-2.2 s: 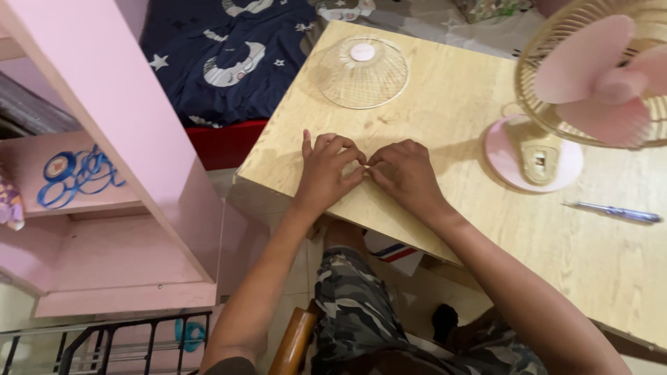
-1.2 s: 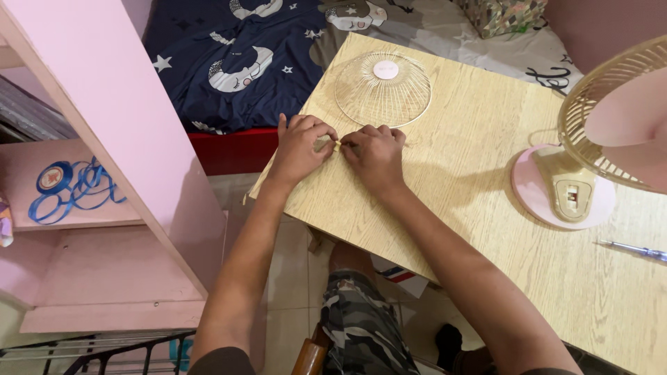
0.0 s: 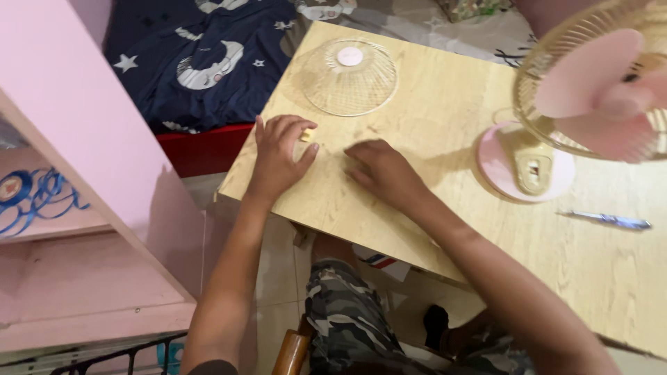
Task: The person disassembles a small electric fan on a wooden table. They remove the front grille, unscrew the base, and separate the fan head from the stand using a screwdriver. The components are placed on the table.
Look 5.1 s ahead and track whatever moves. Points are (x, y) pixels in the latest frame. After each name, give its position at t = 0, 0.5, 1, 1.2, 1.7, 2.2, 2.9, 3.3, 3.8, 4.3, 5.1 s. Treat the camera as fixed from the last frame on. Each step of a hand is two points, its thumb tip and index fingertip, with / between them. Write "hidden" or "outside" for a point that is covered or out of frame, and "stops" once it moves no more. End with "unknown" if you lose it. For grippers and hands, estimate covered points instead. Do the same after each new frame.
pink and cream desk fan: (586, 109) (586, 109) (586, 109) (588, 104) (581, 103) (568, 101) (538, 109) (538, 107) (526, 108) (523, 110) (523, 113)
left hand: (315, 149)/(313, 130) (438, 187)/(440, 170) (538, 99)/(528, 63) (560, 93)/(552, 54) (527, 102)/(523, 72) (510, 102)/(508, 72) (492, 141)/(499, 115) (522, 205)/(503, 128) (487, 211)/(507, 140) (503, 220)/(510, 144) (473, 203)/(502, 152)
right hand: (349, 172)/(348, 154) (500, 220)/(493, 204) outside outside outside outside (553, 142)/(558, 121) (535, 131)/(538, 116) (523, 150)/(539, 121) (522, 159)/(537, 135) (527, 157)/(543, 131)

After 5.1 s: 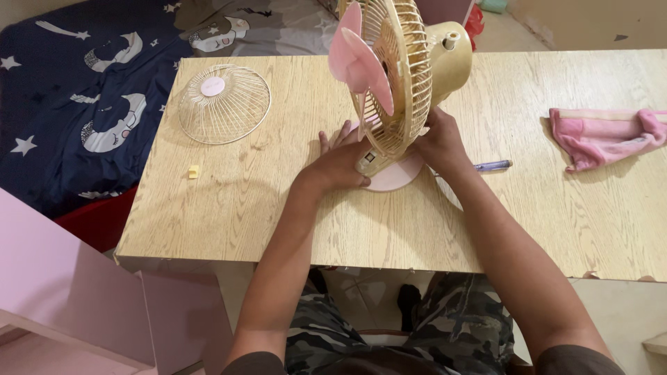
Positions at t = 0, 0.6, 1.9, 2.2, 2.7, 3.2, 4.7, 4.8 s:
pink and cream desk fan: (396, 94) (397, 96) (429, 94) (413, 97) (402, 116) (392, 128) (361, 135) (360, 136)
left hand: (368, 188)/(382, 135) (377, 197)/(388, 144) (384, 210)/(388, 167) (369, 193)/(383, 173) (363, 211)/(377, 195) (354, 203)/(369, 189) (342, 185)/(344, 177) (341, 192)/(342, 180)
right hand: (397, 136)/(404, 109) (391, 142)/(399, 122) (405, 131)/(404, 114) (399, 139)/(398, 123) (392, 160)/(390, 146) (388, 165)/(383, 163) (413, 189)/(414, 177) (412, 193)/(414, 179)

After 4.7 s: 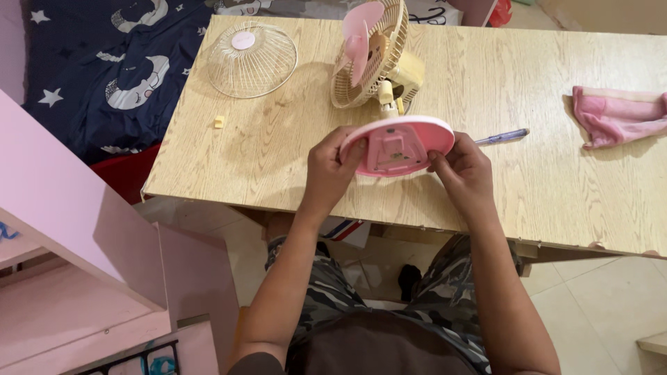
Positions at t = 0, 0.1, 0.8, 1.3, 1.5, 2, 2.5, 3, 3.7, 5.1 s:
pink and cream desk fan: (388, 94) (387, 94) (397, 69) stops
clear blue screwdriver: (493, 140) (493, 140) (493, 140) (493, 140) (493, 140) (493, 140) (504, 140) (470, 163) (414, 140) (407, 131)
left hand: (366, 141)/(367, 135) (365, 147)/(366, 137) (372, 107)/(377, 97) (368, 108)/(368, 93) (369, 115)/(360, 89) (449, 186)/(463, 167) (474, 149)/(476, 146) (437, 164)/(442, 149) (403, 134)/(413, 115) (406, 126)/(409, 108)
right hand: (432, 153)/(433, 142) (431, 156)/(434, 143) (441, 107)/(440, 110) (438, 115)/(440, 104) (449, 122)/(451, 105) (522, 145)/(516, 122) (513, 140)/(512, 131) (476, 175)/(487, 165) (415, 168)/(425, 166) (416, 161)/(419, 155)

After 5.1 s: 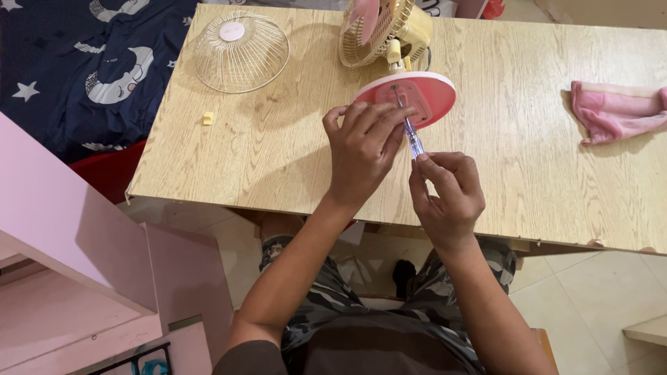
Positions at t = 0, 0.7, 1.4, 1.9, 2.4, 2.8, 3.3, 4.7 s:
clear blue screwdriver: (411, 133) (410, 133) (411, 134) (408, 132) (414, 136) (425, 136) (444, 131) (447, 130)
left hand: (405, 126)/(409, 107) (405, 127)/(409, 109) (408, 138)/(414, 112) (407, 140)/(414, 114) (404, 137)/(406, 113) (369, 110)/(358, 83) (376, 116)/(378, 92) (374, 128)/(390, 95)
right hand: (416, 162)/(420, 157) (416, 165)/(414, 159) (416, 164)/(416, 156) (412, 163)/(413, 152) (418, 161)/(424, 157) (431, 157)/(438, 146) (445, 149)/(453, 131) (444, 145)/(449, 119)

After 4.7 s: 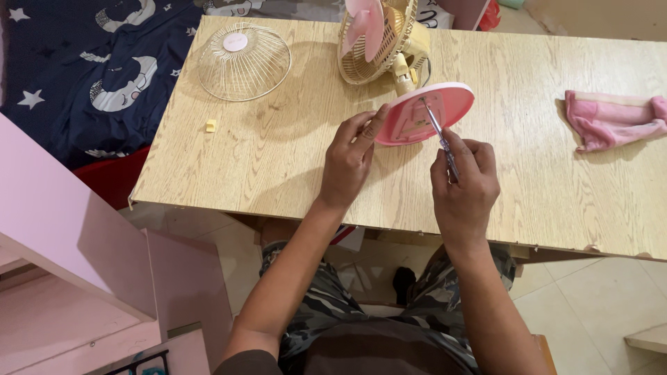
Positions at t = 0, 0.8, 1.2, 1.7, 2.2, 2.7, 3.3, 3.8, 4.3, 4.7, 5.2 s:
left hand: (373, 138)/(389, 107) (374, 138)/(393, 108) (376, 137)/(391, 104) (378, 137)/(392, 104) (378, 138)/(394, 103) (378, 138)/(394, 104) (421, 165)/(436, 141) (432, 165)/(444, 145) stops
right hand: (441, 154)/(446, 129) (440, 153)/(444, 129) (440, 152)/(444, 129) (443, 149)/(447, 140) (446, 148)/(447, 138) (456, 152)/(461, 146) (459, 162)/(472, 163) (437, 183)/(460, 180) (431, 185)/(454, 179) (439, 180)/(453, 177) (441, 181)/(453, 175)

